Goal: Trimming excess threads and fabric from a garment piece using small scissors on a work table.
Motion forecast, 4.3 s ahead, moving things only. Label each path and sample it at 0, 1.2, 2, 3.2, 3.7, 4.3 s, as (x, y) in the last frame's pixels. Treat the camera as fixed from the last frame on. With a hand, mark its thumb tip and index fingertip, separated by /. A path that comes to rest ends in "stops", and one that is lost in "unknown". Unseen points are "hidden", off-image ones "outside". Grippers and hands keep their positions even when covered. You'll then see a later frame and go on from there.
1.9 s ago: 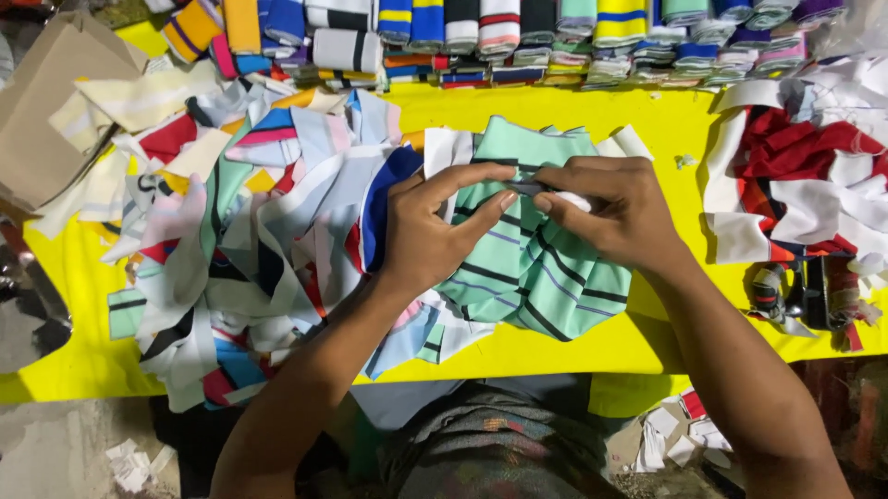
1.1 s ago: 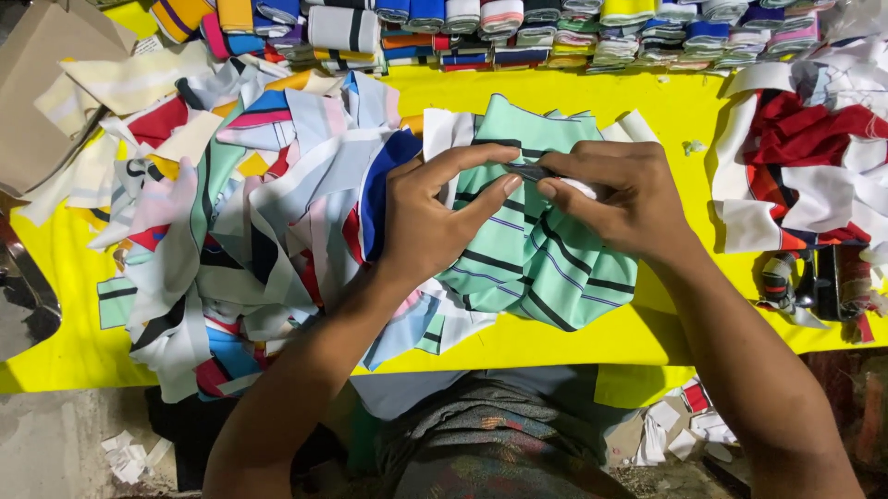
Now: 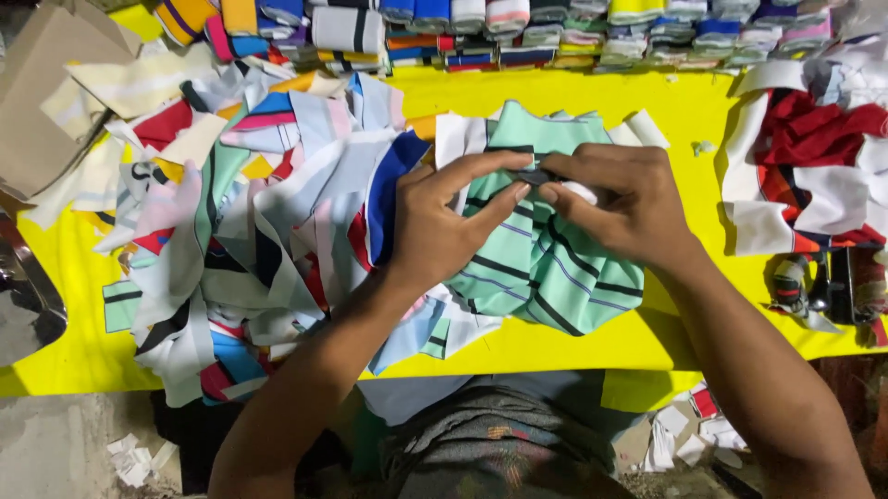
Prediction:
left hand: (531, 178)/(535, 152) (530, 185)/(532, 155) (514, 180)/(537, 155) (510, 193)/(538, 159) (510, 193)/(536, 156) (512, 179)/(529, 139)

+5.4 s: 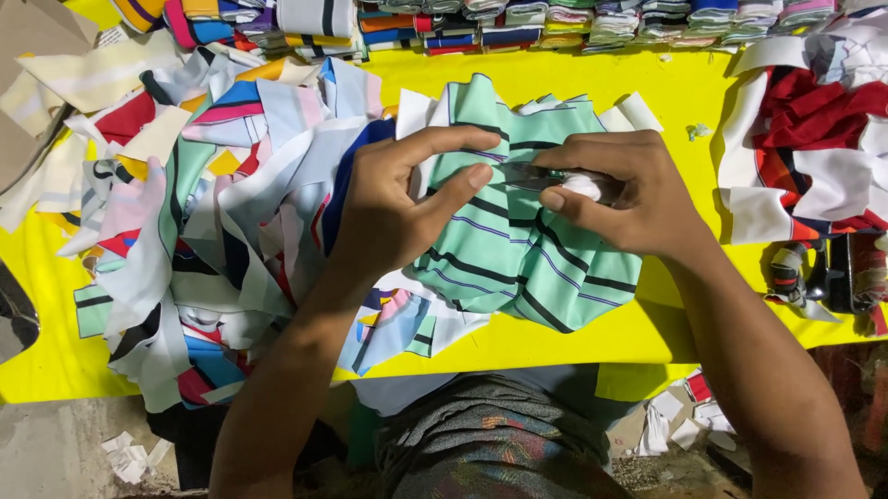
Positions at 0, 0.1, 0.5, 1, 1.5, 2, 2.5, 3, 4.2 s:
left hand: (486, 167)/(501, 135) (489, 166)/(501, 134) (496, 177)/(500, 144) (500, 185)/(515, 150) (502, 189)/(516, 157) (504, 184)/(515, 151) (507, 182)/(521, 148) (511, 189)/(524, 153) (519, 189)/(531, 154)
right hand: (550, 189)/(523, 163) (539, 192)/(511, 163) (539, 187)/(513, 161) (533, 191)/(510, 167) (534, 187)/(510, 157) (535, 186)/(512, 155) (537, 185)/(514, 161) (533, 189)/(511, 159) (530, 189)/(508, 158)

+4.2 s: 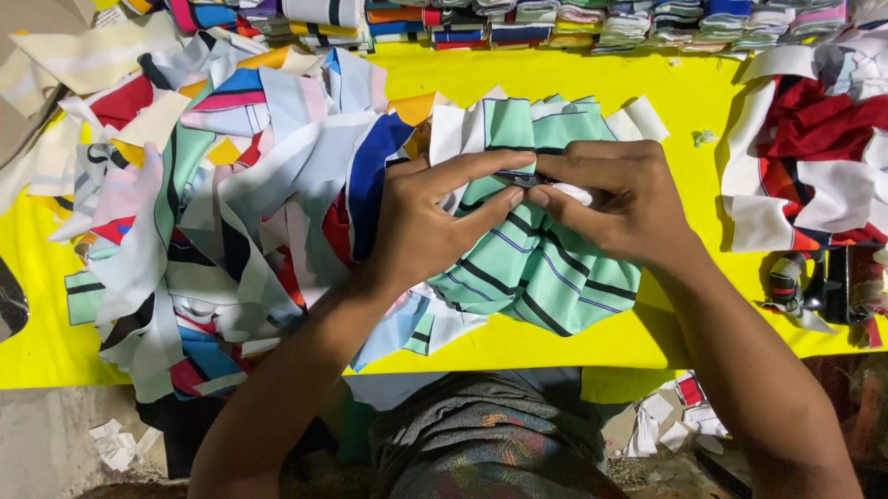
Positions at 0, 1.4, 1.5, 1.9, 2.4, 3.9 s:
left hand: (523, 190)/(537, 155) (515, 191)/(534, 159) (515, 190)/(535, 158) (516, 193)/(536, 157) (476, 168)/(494, 110) (507, 188)/(510, 164)
right hand: (534, 190)/(514, 158) (531, 196)/(509, 163) (531, 196)/(510, 162) (533, 196)/(510, 164) (541, 182)/(534, 158) (535, 194)/(524, 171)

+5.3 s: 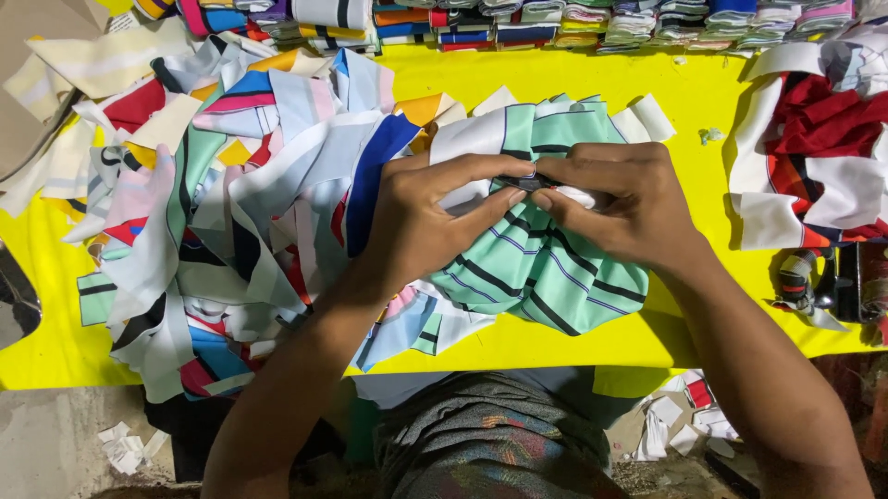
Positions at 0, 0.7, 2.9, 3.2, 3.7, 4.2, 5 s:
small thread snips with white handle: (552, 189) (621, 147) (657, 190) stops
mint green striped garment piece: (541, 252) (540, 250) (647, 343) (647, 343) (647, 343) (647, 343) (496, 240)
mint green and white fabric strip: hidden (464, 110) (559, 155) (502, 110) (568, 159) (375, 139) (271, 182)
left hand: (522, 195)/(526, 166) (482, 161)/(494, 128) (539, 329)/(560, 307) (463, 58)/(468, 16) (513, 319)/(520, 278) (326, 258)/(330, 258) (265, 280)/(253, 254)
right hand: (535, 195)/(525, 172) (609, 164)/(594, 139) (605, 87)/(573, 27) (600, 271)/(530, 164) (593, 18)/outside (381, 83)/outside (511, 287)/(477, 200)

